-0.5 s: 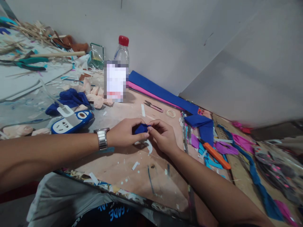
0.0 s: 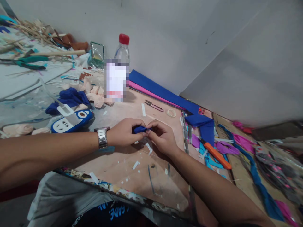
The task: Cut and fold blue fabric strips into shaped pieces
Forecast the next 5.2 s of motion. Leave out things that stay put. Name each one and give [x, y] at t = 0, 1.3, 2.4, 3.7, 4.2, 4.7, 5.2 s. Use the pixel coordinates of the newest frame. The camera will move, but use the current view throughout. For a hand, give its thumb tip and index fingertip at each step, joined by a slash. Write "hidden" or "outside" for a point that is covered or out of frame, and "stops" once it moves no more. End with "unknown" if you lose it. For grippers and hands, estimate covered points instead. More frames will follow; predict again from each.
small folded blue fabric piece: [140, 130] [143, 125] [145, 120] [150, 124] stops
left hand: [145, 134]/[144, 135] [147, 128]/[149, 124] [145, 120]/[146, 114] [149, 131]/[149, 121] [147, 132]/[148, 125] [147, 131]/[147, 124] [147, 130]/[146, 124]
right hand: [145, 130]/[146, 129] [146, 128]/[148, 126] [154, 124]/[154, 121] [144, 131]/[148, 118] [145, 129]/[148, 123] stops

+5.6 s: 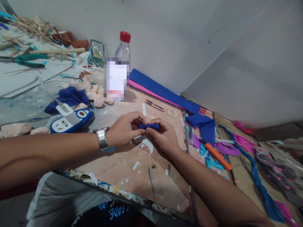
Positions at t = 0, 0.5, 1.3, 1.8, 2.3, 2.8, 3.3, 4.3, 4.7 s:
small folded blue fabric piece: [150, 127] [148, 125] [148, 126] [148, 126] [149, 124] [151, 127] [144, 124] [150, 122] [150, 123]
left hand: [147, 130]/[146, 125] [146, 128]/[148, 123] [146, 124]/[148, 122] [147, 122]/[147, 120] [148, 123]/[147, 120] [149, 129]/[150, 125] [145, 126]/[147, 118] [150, 128]/[146, 128] [149, 130]/[146, 133]
right hand: [146, 128]/[148, 125] [150, 124]/[151, 128] [151, 124]/[155, 119] [144, 131]/[146, 123] [145, 130]/[146, 129] [147, 128]/[151, 124] [146, 127]/[149, 127] [149, 127]/[157, 124] [148, 127]/[157, 124]

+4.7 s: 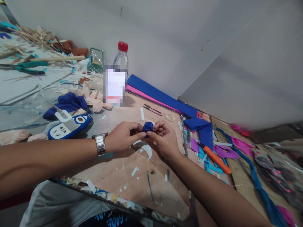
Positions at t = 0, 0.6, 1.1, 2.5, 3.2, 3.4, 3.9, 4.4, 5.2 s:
small folded blue fabric piece: [148, 127] [148, 130] [145, 125] [148, 128] [150, 133] [147, 134] [146, 135] [145, 133] [141, 133]
right hand: [146, 132]/[155, 129] [143, 135]/[148, 136] [150, 128]/[153, 128] [145, 135]/[150, 119] [143, 137]/[144, 123] [141, 138]/[145, 130] [143, 134]/[146, 133] [145, 132]/[147, 127] [144, 133]/[145, 131]

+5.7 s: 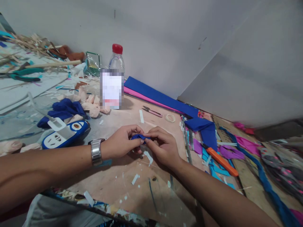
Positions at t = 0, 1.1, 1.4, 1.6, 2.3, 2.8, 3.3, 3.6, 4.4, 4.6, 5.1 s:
left hand: [146, 142]/[144, 138] [145, 139]/[144, 136] [146, 139]/[144, 134] [146, 142]/[145, 136] [146, 140]/[144, 134] [146, 138]/[143, 135] [144, 138]/[143, 136] [142, 138]/[143, 135] [142, 142]/[147, 133] stops

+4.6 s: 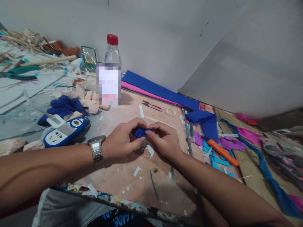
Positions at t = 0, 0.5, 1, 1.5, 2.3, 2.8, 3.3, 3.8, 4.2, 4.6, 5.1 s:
left hand: [143, 139]/[148, 129] [144, 135]/[146, 127] [144, 134]/[144, 127] [145, 132]/[145, 130] [144, 133]/[144, 140] [144, 134]/[143, 140] [144, 128]/[143, 136] [145, 128]/[142, 134] [148, 133]/[143, 139] [145, 133]/[141, 141] [146, 139]/[147, 127]
right hand: [145, 131]/[144, 128] [146, 129]/[144, 131] [146, 132]/[141, 132] [143, 134]/[142, 133] [144, 134]/[140, 132] [144, 133]/[143, 132] [147, 132]/[141, 130] [145, 134]/[141, 133] [145, 137]/[141, 136] [142, 136]/[141, 130] [145, 132]/[147, 131]

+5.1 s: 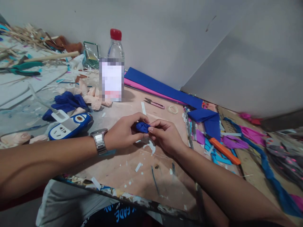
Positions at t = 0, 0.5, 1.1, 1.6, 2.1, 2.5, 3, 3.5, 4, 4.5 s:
small folded blue fabric piece: [143, 127] [140, 124] [141, 125] [139, 128] [140, 127] [140, 125] [139, 128] [143, 124] [148, 123] [150, 126]
left hand: [149, 135]/[149, 124] [151, 129]/[148, 125] [150, 130]/[148, 127] [150, 132]/[148, 131] [149, 132]/[147, 127] [149, 131]/[147, 124] [148, 131]/[148, 127] [153, 133]/[143, 114] [151, 132]/[147, 117] [147, 132]/[150, 118]
right hand: [147, 129]/[150, 128] [148, 131]/[147, 126] [148, 130]/[149, 125] [148, 132]/[148, 132] [149, 134]/[149, 135] [147, 135]/[150, 132] [151, 133]/[151, 133] [150, 132]/[154, 129] [146, 133]/[149, 131] [147, 130]/[149, 121]

